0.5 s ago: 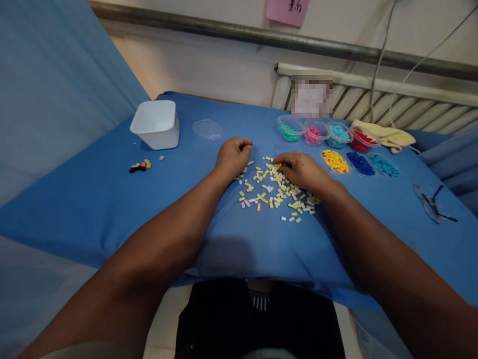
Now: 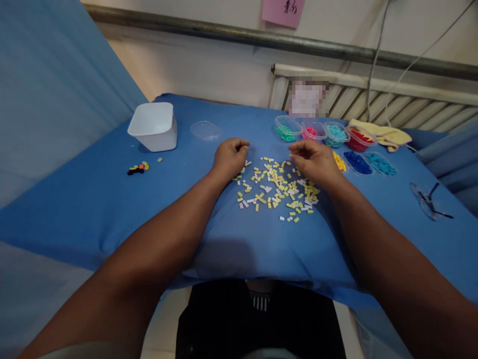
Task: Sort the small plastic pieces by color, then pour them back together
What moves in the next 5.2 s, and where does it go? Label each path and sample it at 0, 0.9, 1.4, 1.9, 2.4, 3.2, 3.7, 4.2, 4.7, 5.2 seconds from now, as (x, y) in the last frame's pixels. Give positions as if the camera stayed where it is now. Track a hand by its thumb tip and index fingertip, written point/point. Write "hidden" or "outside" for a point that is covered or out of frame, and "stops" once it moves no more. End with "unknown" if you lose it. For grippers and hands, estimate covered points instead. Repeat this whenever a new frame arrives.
pile of pale yellow and white plastic pieces: (277, 188) (277, 188) (275, 184) (272, 189) (282, 190) (281, 186) (275, 180) (274, 182) (281, 185) (284, 177)
left hand: (244, 148)/(250, 145) (255, 133)/(264, 145) (248, 129)/(264, 141) (255, 134)/(266, 143) (271, 161)/(272, 159) (264, 194)/(250, 171) (332, 209)/(326, 187) (295, 181)/(292, 174) (300, 220)/(298, 195) (285, 210)/(284, 187)
right hand: (293, 157)/(289, 149) (317, 151)/(311, 146) (248, 220)/(240, 183) (262, 195)/(264, 169) (311, 212)/(310, 187) (332, 216)/(332, 200) (333, 214)/(332, 199) (334, 214)/(332, 199) (335, 214)/(333, 200) (333, 220)/(330, 204)

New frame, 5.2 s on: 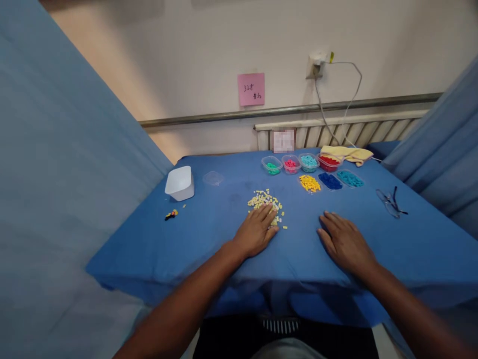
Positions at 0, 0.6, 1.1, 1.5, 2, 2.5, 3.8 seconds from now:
pile of pale yellow and white plastic pieces: (266, 205) (262, 196) (262, 196) (262, 196) (262, 196) (262, 196) (256, 202)
clear plastic lid: (214, 178) (214, 178) (214, 178) (214, 178) (216, 180) (279, 178) (285, 185)
left hand: (277, 228)/(276, 211) (270, 226)/(272, 207) (266, 224)/(268, 208) (235, 198)/(231, 187) (220, 186)/(220, 189) (282, 188)/(281, 191) (283, 224)/(283, 207)
right hand: (319, 231)/(317, 218) (327, 186)/(330, 181) (313, 193)/(310, 193) (309, 201)/(307, 198) (308, 198)/(306, 197) (307, 195)/(304, 195) (288, 209)/(281, 204)

